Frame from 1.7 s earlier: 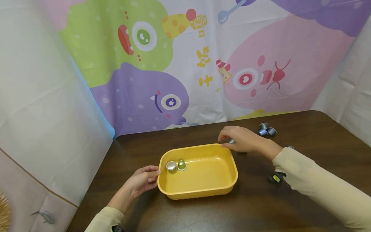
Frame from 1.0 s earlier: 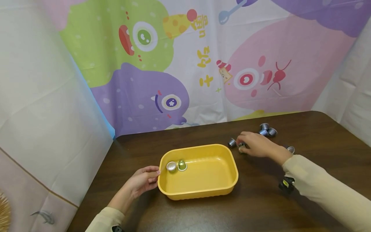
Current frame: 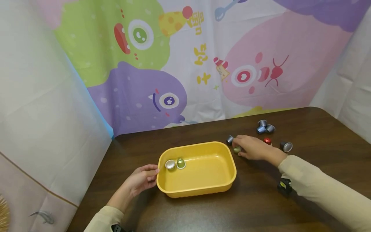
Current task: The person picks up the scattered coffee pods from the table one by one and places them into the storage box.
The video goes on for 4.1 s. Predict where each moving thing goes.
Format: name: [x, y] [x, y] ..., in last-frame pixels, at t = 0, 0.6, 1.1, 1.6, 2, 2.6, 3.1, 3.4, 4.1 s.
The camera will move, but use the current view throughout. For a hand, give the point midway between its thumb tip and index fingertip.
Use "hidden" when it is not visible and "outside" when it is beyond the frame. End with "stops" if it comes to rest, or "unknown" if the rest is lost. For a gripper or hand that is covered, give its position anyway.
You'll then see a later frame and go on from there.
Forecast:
green coffee pod: [237, 150] [239, 151] [240, 151] [241, 149] [239, 147] [237, 145] [234, 146] [232, 148] [220, 150]
right hand: [232, 150] [234, 151] [235, 151] [233, 148] [229, 146] [228, 145] [227, 145] [224, 147] [213, 149]

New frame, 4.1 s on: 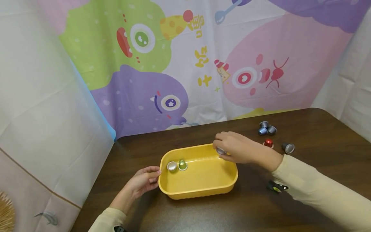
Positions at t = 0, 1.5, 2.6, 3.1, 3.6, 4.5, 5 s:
green coffee pod: [221, 151] [193, 155] [187, 163] [189, 163] stops
right hand: [214, 150] [191, 157] [187, 162] [188, 160] [188, 161] [189, 159] [191, 160]

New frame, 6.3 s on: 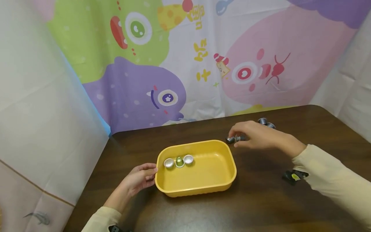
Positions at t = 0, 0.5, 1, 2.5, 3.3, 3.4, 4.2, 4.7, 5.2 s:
black coffee pod: hidden hidden hidden [284, 145] [281, 145] [281, 146] [268, 143] [261, 142] [250, 142]
right hand: [227, 142] [243, 139] [257, 142] [272, 144] [270, 145] [269, 145] [257, 144] [251, 143] [241, 142]

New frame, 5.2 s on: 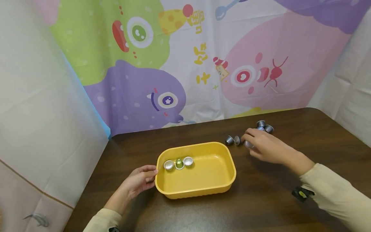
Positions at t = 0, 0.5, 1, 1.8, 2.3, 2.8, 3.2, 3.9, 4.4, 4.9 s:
black coffee pod: [249, 144] [236, 144] [224, 145] [203, 151] [191, 157] [181, 165] [176, 170] [170, 174] [169, 179] [169, 179]
right hand: [240, 144] [229, 144] [218, 145] [198, 152] [187, 158] [179, 164] [175, 168] [170, 173] [167, 173] [174, 164]

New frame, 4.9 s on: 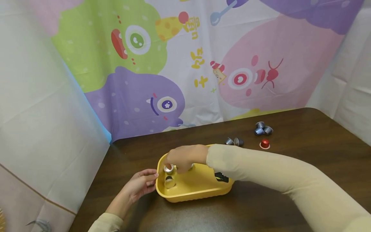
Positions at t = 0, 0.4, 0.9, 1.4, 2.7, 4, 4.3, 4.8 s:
right hand: [174, 167] [182, 160] [201, 153] [217, 141] [233, 143] [237, 143] [237, 142] [235, 143]

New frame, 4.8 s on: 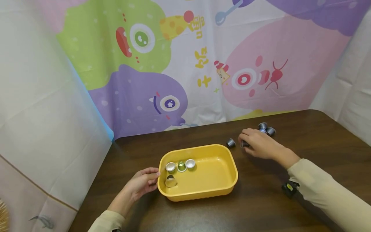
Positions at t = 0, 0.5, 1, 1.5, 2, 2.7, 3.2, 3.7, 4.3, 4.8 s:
black coffee pod: [245, 144] [240, 143] [231, 144] [219, 146] [206, 150] [190, 161] [184, 167] [180, 174] [181, 175] [181, 177]
right hand: [237, 144] [233, 143] [226, 144] [213, 146] [201, 151] [187, 159] [183, 164] [180, 171] [180, 172] [178, 169]

